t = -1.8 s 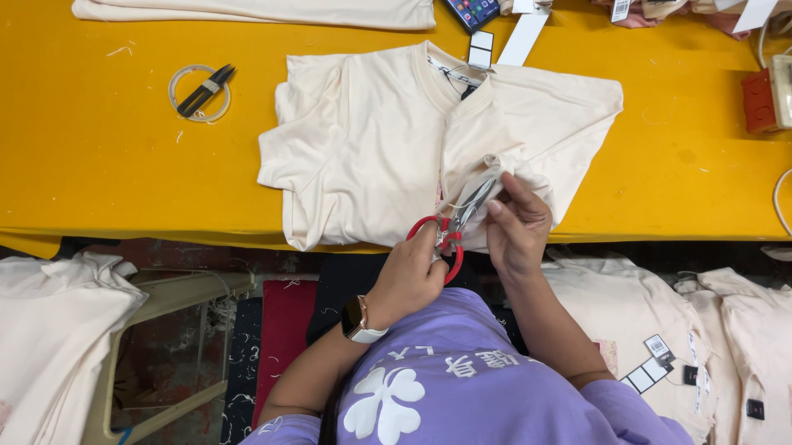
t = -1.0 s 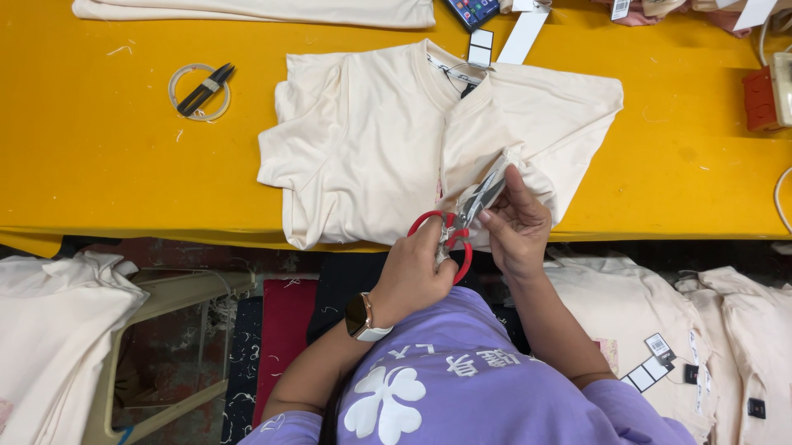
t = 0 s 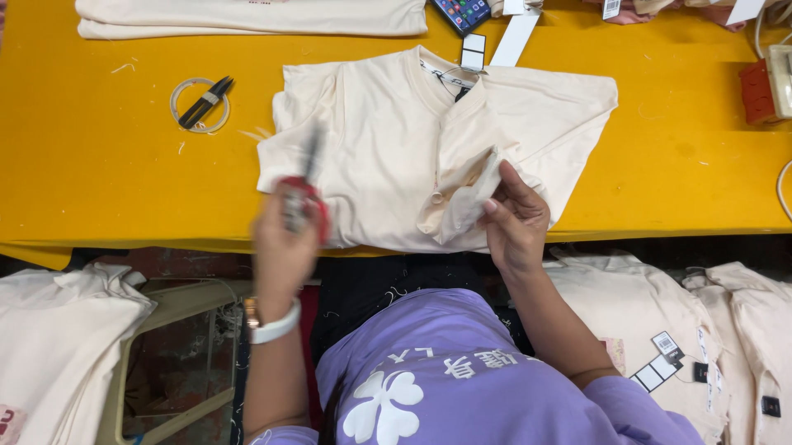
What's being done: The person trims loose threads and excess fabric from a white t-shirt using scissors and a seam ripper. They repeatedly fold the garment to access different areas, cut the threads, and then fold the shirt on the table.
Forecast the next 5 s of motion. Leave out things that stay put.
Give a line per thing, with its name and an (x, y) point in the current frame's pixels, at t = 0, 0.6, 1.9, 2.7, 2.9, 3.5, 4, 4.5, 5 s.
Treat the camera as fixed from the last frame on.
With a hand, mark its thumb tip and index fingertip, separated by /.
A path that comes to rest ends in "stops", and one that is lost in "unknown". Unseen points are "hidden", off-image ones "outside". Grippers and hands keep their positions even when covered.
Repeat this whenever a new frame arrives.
cream t-shirt: (431, 151) (429, 152) (471, 159) stops
red-handled scissors: (304, 192) (443, 232) (202, 168) (203, 187) stops
left hand: (319, 208)/(306, 190) (433, 263)/(435, 231) (215, 141)/(218, 156) (382, 136)/(388, 137) (363, 100)/(357, 88) (331, 139)/(332, 136) (391, 136)/(397, 132) (403, 230)/(413, 211) (370, 241)/(368, 226)
right hand: (485, 209)/(507, 167) (480, 209)/(510, 166) (653, 150)/(659, 145) (488, 95)/(490, 77) (442, 202)/(429, 188) (434, 208)/(430, 205) (455, 227)/(450, 227) (430, 217)/(427, 213) (490, 187)/(499, 188)

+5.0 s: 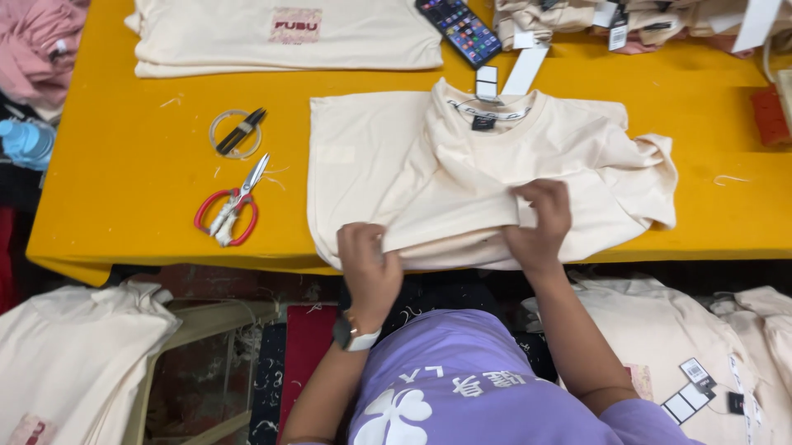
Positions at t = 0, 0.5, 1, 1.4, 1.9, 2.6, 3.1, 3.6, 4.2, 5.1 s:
left hand: (387, 251)/(385, 236) (385, 227)/(391, 209) (379, 232)/(382, 191) (386, 239)/(377, 196) (426, 247)/(432, 224) (427, 240)/(419, 223) (420, 204)/(414, 193) (435, 217)/(424, 214) (421, 221)/(437, 181) (439, 211)/(435, 209)
right hand: (503, 198)/(510, 198) (541, 210)/(520, 202) (570, 210)/(537, 191) (569, 209)/(530, 191) (599, 204)/(577, 239) (605, 214)/(576, 248) (599, 184)/(593, 183) (573, 195)/(579, 193) (534, 208)/(525, 207) (452, 221)/(478, 211)

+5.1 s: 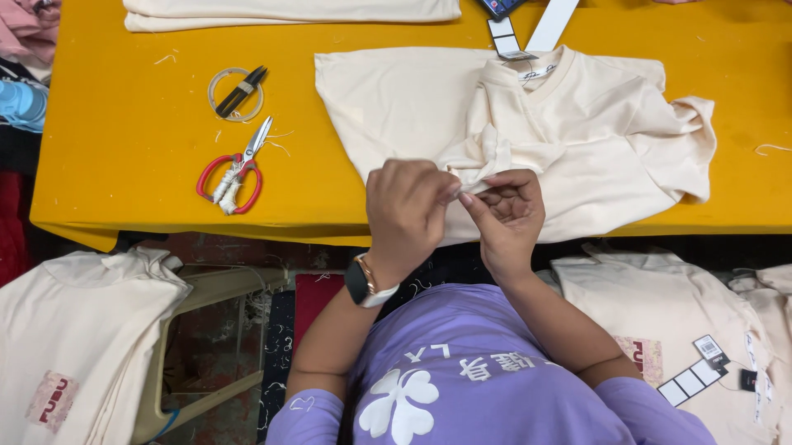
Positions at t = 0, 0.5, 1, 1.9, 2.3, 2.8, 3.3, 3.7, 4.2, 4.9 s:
black thread snips: (241, 91) (241, 91) (247, 81) (445, 174) (445, 176) (448, 187) (432, 198) (428, 176) (452, 182) (434, 179)
left hand: (456, 185)/(452, 182) (439, 210)/(436, 213) (258, 90)/(234, 79) (454, 197)/(450, 168) (456, 198)/(439, 168) (457, 200)/(440, 179) (445, 202)/(456, 187) (445, 189)/(445, 176) (446, 199)/(449, 180) (451, 201)/(453, 177)
right hand: (467, 195)/(496, 184) (470, 189)/(491, 177) (461, 194)/(479, 165) (468, 198)/(484, 177) (496, 183)/(492, 183) (498, 186)/(495, 187) (472, 199)/(497, 183) stops

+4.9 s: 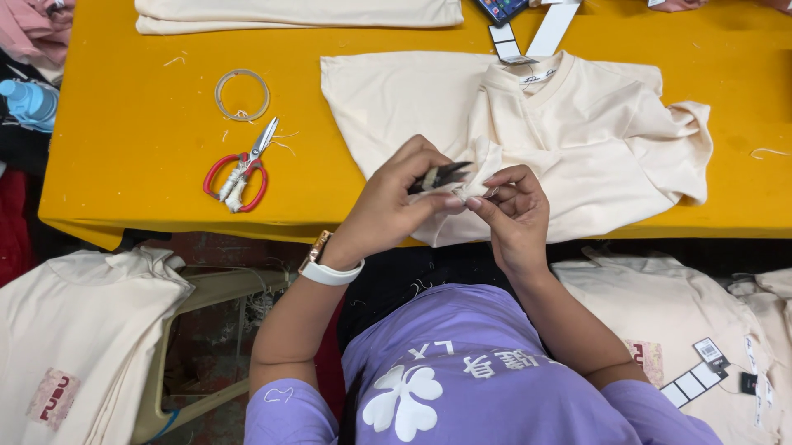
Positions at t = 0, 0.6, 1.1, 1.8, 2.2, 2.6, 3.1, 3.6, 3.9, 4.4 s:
red-handled scissors: (244, 169) (244, 169) (244, 169) (244, 169) (244, 169) (244, 169) (242, 169) (241, 179) (402, 226) (441, 231)
black thread snips: (437, 178) (431, 192) (423, 183) (415, 221) (422, 232) (311, 170) (319, 190) stops
left hand: (453, 200)/(455, 176) (443, 205)/(428, 180) (447, 200)/(428, 181) (436, 221)/(425, 221) (442, 235)/(433, 231) (322, 179)/(308, 171) (240, 193)/(224, 176) (249, 210)/(226, 185) (409, 251)/(404, 225) (449, 259)/(438, 229)
right hand: (471, 199)/(493, 186) (472, 200)/(494, 185) (469, 203)/(492, 179) (494, 192)/(516, 140) (542, 170)/(576, 113) (498, 178)/(519, 129) (506, 212)/(509, 169) (492, 209)/(522, 149) (492, 209)/(516, 161) (499, 211)/(530, 164)

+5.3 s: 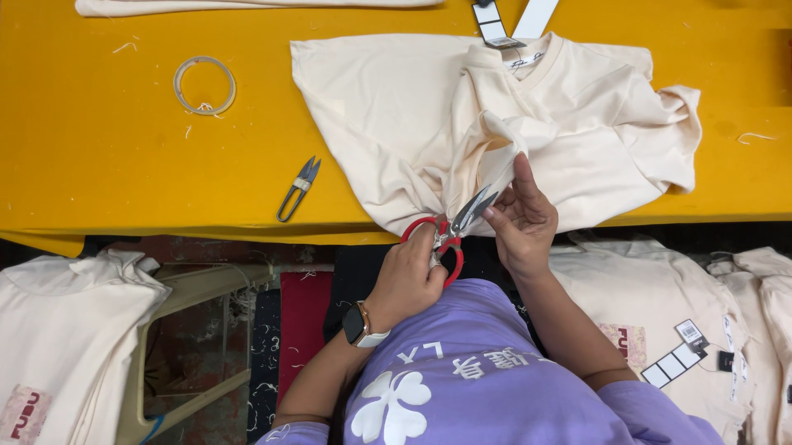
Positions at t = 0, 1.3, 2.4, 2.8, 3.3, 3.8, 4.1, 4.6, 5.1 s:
red-handled scissors: (445, 237) (452, 230) (451, 232) (458, 230) (461, 229) (458, 234) (461, 229) (466, 227) (460, 233)
left hand: (437, 265)/(441, 235) (445, 262)/(445, 232) (438, 265)/(444, 243) (448, 261)/(451, 232) (451, 262)/(453, 236) (447, 264)/(452, 238) (451, 262)/(454, 232) (454, 258)/(459, 228) (450, 263)/(454, 237)
right hand: (482, 212)/(522, 160) (483, 210)/(509, 164) (494, 204)/(513, 168) (493, 203)/(520, 158) (489, 209)/(519, 156) (501, 202)/(521, 167) (492, 208)/(521, 159) (490, 214)/(520, 158) (501, 203)/(524, 164)

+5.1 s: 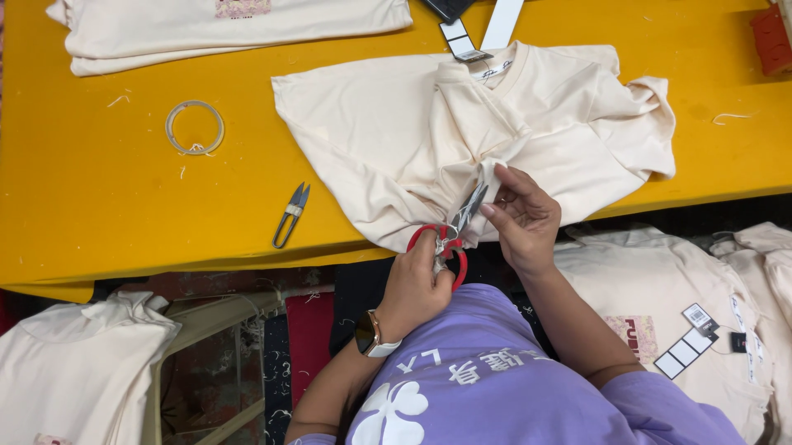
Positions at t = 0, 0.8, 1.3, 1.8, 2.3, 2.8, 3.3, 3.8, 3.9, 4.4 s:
red-handled scissors: (448, 241) (450, 238) (450, 240) (450, 232) (424, 218) (413, 240) (417, 246) (433, 253) (432, 254) (411, 253)
left hand: (443, 271)/(444, 245) (443, 268)/(444, 238) (445, 270)/(447, 245) (443, 262)/(447, 224) (456, 231)/(434, 211) (442, 256)/(424, 240) (446, 260)/(428, 243) (455, 272)/(439, 254) (454, 272)/(437, 254) (438, 265)/(422, 250)
right hand: (484, 207)/(501, 169) (479, 211)/(502, 164) (486, 202)/(504, 167) (478, 206)/(501, 158) (508, 207)/(536, 130) (581, 166)/(627, 109) (427, 218)/(434, 197) (432, 208)/(445, 166) (453, 187)/(450, 153) (505, 193)/(516, 150)

